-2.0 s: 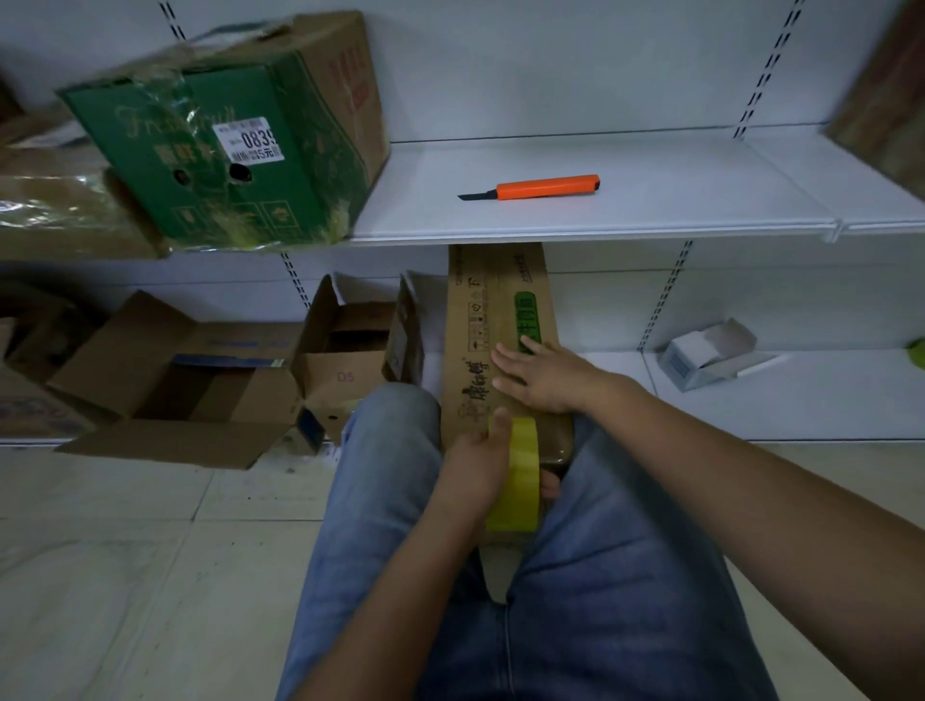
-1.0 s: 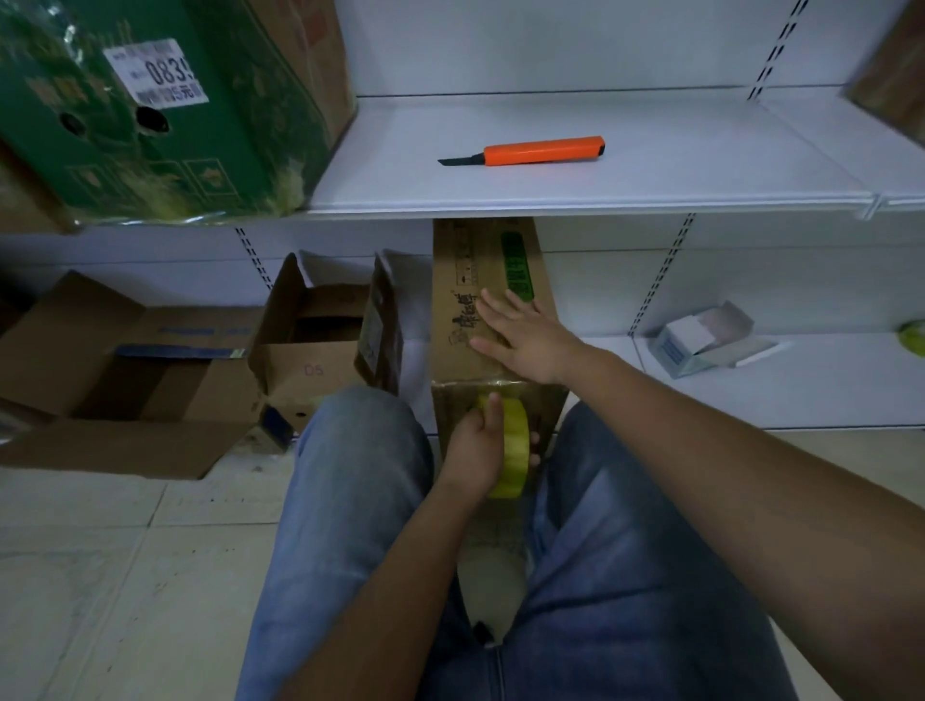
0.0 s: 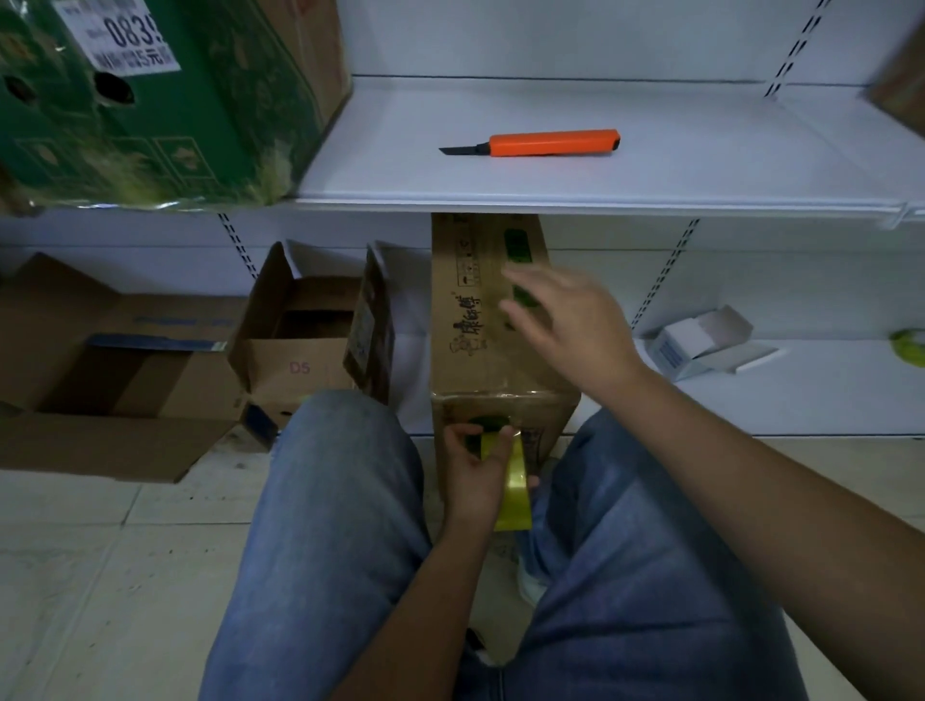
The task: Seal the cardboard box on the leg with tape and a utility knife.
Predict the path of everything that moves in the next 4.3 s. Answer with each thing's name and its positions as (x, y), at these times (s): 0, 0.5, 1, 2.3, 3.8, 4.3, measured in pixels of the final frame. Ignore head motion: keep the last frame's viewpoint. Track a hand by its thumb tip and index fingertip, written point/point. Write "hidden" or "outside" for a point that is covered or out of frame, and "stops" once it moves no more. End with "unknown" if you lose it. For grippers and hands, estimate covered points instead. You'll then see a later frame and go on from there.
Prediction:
yellow tape roll: (509, 481) (507, 482) (510, 499) (485, 490) (382, 388) (417, 388)
orange utility knife: (541, 143) (508, 162) (540, 462) (537, 160) (573, 164) (573, 164)
left hand: (511, 439)/(487, 439) (511, 429)/(509, 437) (510, 442)/(515, 432) (495, 443)/(495, 450) (413, 401)/(386, 372) (434, 397)/(432, 342)
right hand: (503, 302)/(503, 262) (508, 166)/(531, 152) (534, 469)/(537, 460) (559, 169)/(546, 117) (606, 368)/(608, 385) (592, 374)/(632, 357)

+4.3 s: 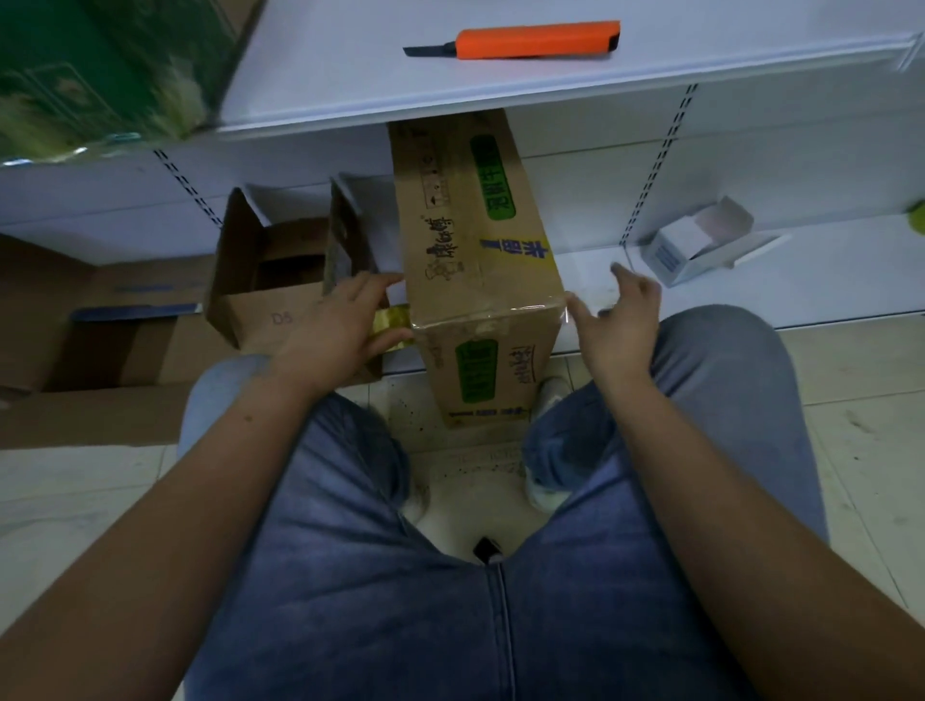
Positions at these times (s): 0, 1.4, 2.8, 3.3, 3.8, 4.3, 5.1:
large brown printed cardboard box: (474, 267) (493, 262) (470, 228) (470, 228) (470, 228) (475, 227) (466, 231)
yellow tape roll: (389, 322) hidden (549, 319) (548, 329) (521, 323) (517, 322) (502, 328)
orange utility knife: (523, 40) (523, 40) (507, 40) (608, 295) (636, 320) (620, 217) (626, 222)
left hand: (407, 328)/(399, 273) (486, 324)/(418, 318) (573, 284)/(565, 284) (571, 287)/(574, 296) (546, 287)/(552, 297) (541, 281)/(545, 290) (525, 285)/(532, 292)
right hand: (569, 285)/(612, 263) (546, 290)/(584, 288) (527, 55)/outside (610, 309)/(621, 313) (645, 337)/(656, 343) (599, 235)/(614, 235) (598, 248)/(606, 230)

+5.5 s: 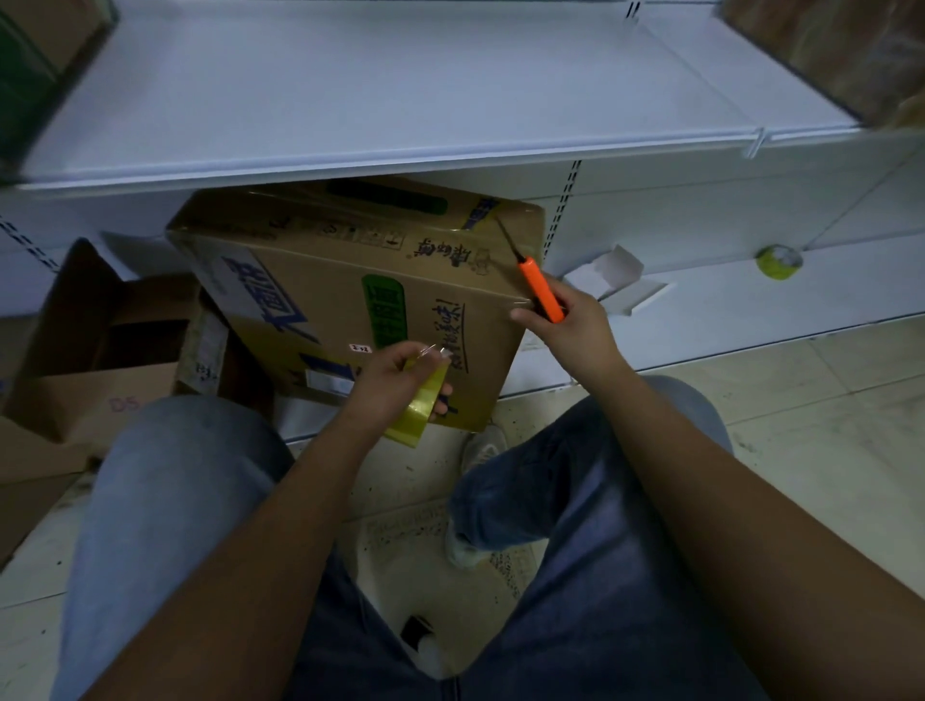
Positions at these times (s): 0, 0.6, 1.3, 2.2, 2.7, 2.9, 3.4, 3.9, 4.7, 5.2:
large brown printed cardboard box: (369, 296) (390, 323) (397, 327) (392, 368) (384, 348) (411, 328) (398, 334) (411, 348) stops
yellow tape roll: (418, 399) (277, 388) (198, 388) (183, 414) (248, 375) (289, 333) (264, 331) (313, 426) (292, 410) (303, 409)
orange utility knife: (539, 286) (565, 286) (510, 277) (490, 284) (461, 244) (457, 225) (448, 271) (418, 274) (564, 317) (552, 354)
left hand: (440, 353)/(446, 361) (282, 323)/(297, 333) (173, 327)/(177, 328) (205, 352)/(196, 362) (292, 365)/(269, 361) (326, 319)/(312, 312) (305, 283)/(298, 281) (398, 397)/(395, 371) (347, 417)/(316, 362) (360, 412)/(331, 330)
right hand: (509, 306)/(523, 271) (560, 299)/(560, 263) (488, 279)/(562, 261) (446, 294)/(469, 275) (424, 276)/(424, 240) (438, 242)/(442, 225) (454, 298)/(464, 291) (383, 327)/(405, 333) (540, 351)/(543, 371) (505, 362)/(530, 372)

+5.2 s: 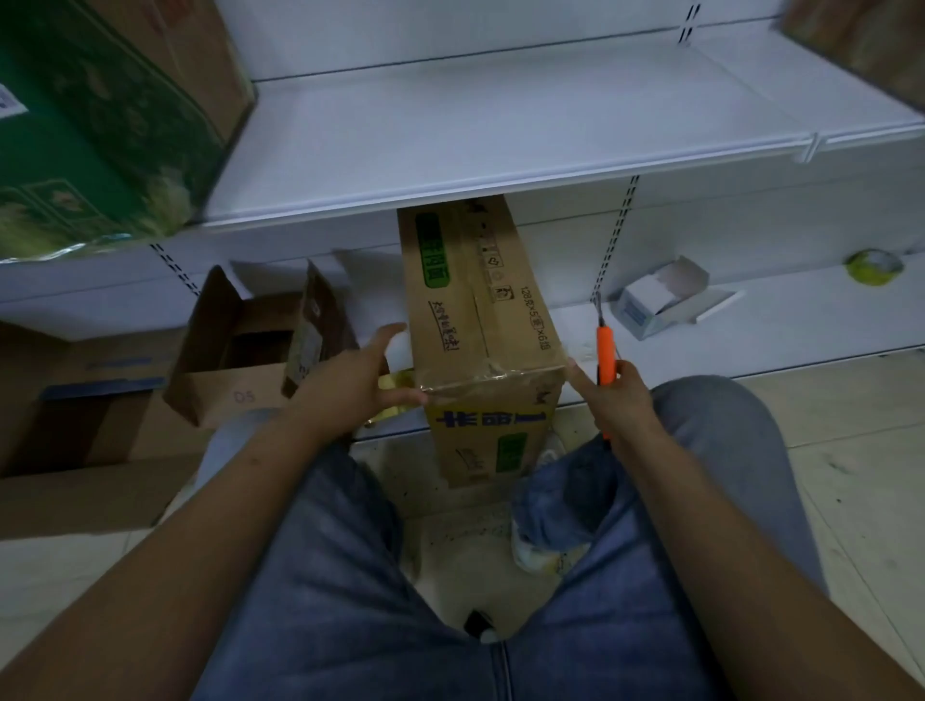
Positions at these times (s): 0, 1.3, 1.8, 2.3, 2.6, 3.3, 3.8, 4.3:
large brown printed cardboard box: (481, 340) (523, 317) stops
yellow tape roll: (387, 395) (453, 422) (516, 429) (526, 435) (533, 437) (504, 408) (495, 410) (423, 335)
orange utility knife: (606, 353) (654, 334) (668, 319) (576, 435) (603, 451) (605, 409) (591, 338) (479, 222)
left hand: (434, 397)/(410, 331) (570, 392)/(532, 387) (549, 401)/(549, 398) (550, 390)/(555, 393) (557, 398)/(561, 399) (514, 369)/(520, 370) (505, 363)/(508, 365) (433, 312)/(419, 277)
right hand: (561, 359)/(586, 370) (598, 334)/(641, 346) (625, 324)/(666, 323) (572, 455)/(584, 429) (602, 473)/(629, 443) (597, 437)/(621, 426) (587, 358)/(607, 352) (434, 268)/(447, 266)

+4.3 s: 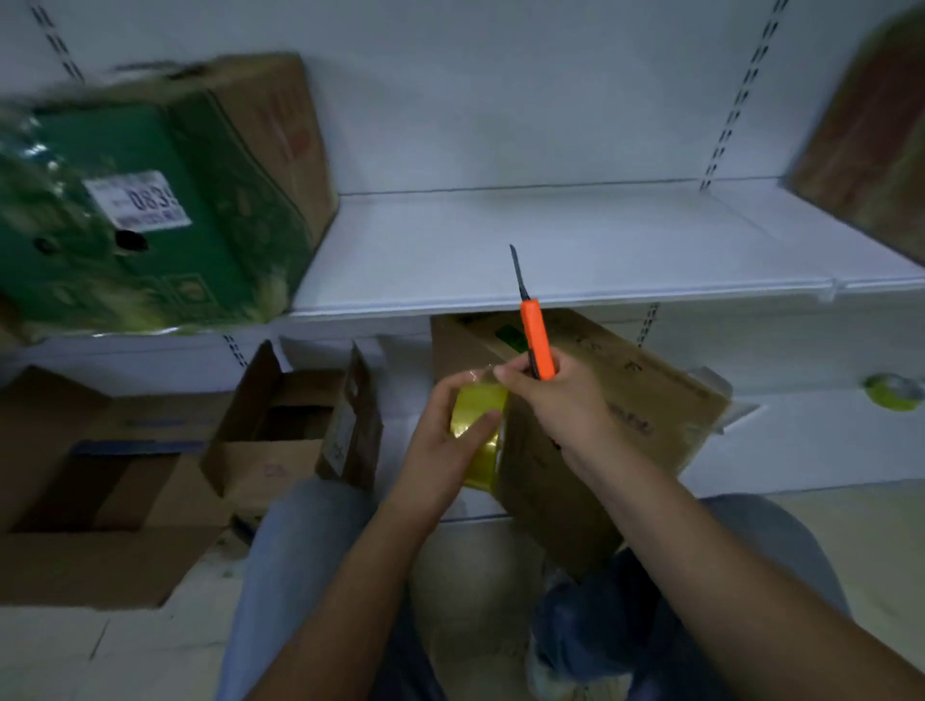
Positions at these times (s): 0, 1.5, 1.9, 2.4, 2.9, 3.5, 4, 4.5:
large brown printed cardboard box: (585, 426) (585, 426) (585, 426) (566, 410) (597, 441) (587, 458) (587, 467) (543, 473)
yellow tape roll: (480, 434) (397, 361) stops
orange utility knife: (535, 332) (472, 262) (478, 257) stops
left hand: (492, 413)/(483, 379) (341, 296)/(331, 328) (583, 446)/(596, 440) (650, 478)/(642, 449) (685, 544)/(587, 452) (527, 471)/(503, 480) (527, 488)/(480, 476) (469, 495)/(448, 508)
right hand: (496, 372)/(510, 373) (503, 263)/(506, 241) (726, 416)/(746, 396) (697, 407)/(692, 417) (716, 460)/(711, 509) (570, 462)/(567, 447) (631, 469)/(645, 469) (633, 456)/(648, 471)

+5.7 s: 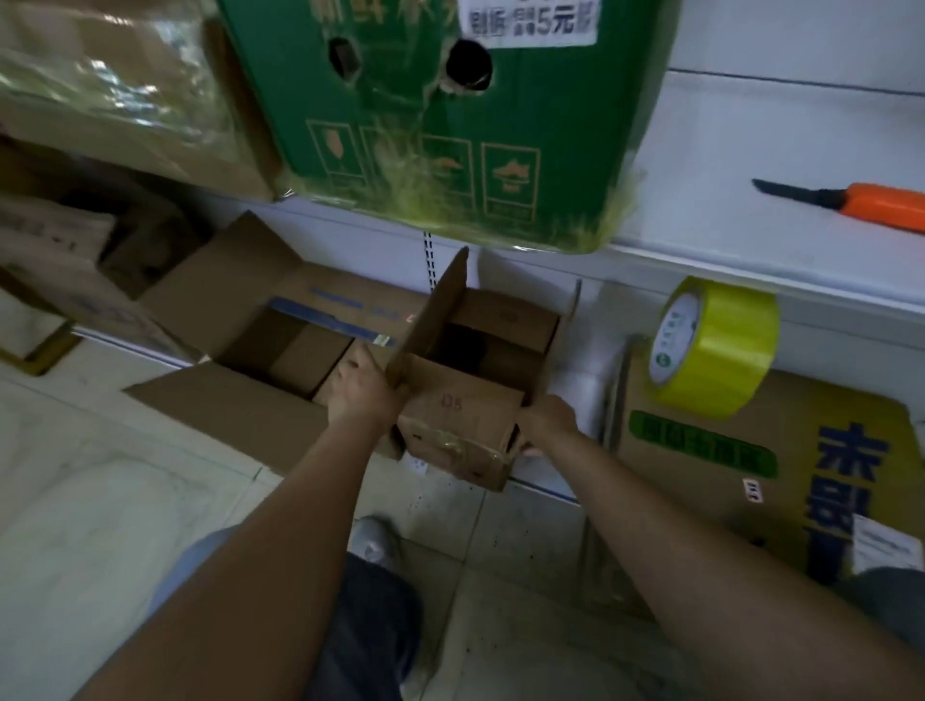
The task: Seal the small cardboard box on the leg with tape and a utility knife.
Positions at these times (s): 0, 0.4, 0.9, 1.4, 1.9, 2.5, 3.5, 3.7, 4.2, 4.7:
yellow tape roll: (711, 347) (711, 347) (711, 347) (711, 347) (711, 347) (711, 347) (711, 347) (718, 361) (745, 369) (739, 395)
small brown cardboard box: (474, 379) (499, 460) (517, 469) (508, 471) (531, 434) (844, 613) outside outside stops
left hand: (408, 385)/(356, 342) (410, 485)/(394, 474) (504, 528)/(459, 479) (508, 535)/(436, 509) (504, 489)/(425, 459) (736, 615)/(645, 475) (617, 405)/(577, 394) (786, 282)/(670, 273) (805, 281)/(845, 316) (818, 290)/(858, 330)
right hand: (518, 413)/(519, 420) (566, 548)/(559, 556) (532, 539)/(543, 485) (508, 573)/(558, 471) (529, 527)/(589, 422) (788, 670)/(888, 597) outside outside outside (796, 240)/(792, 302)

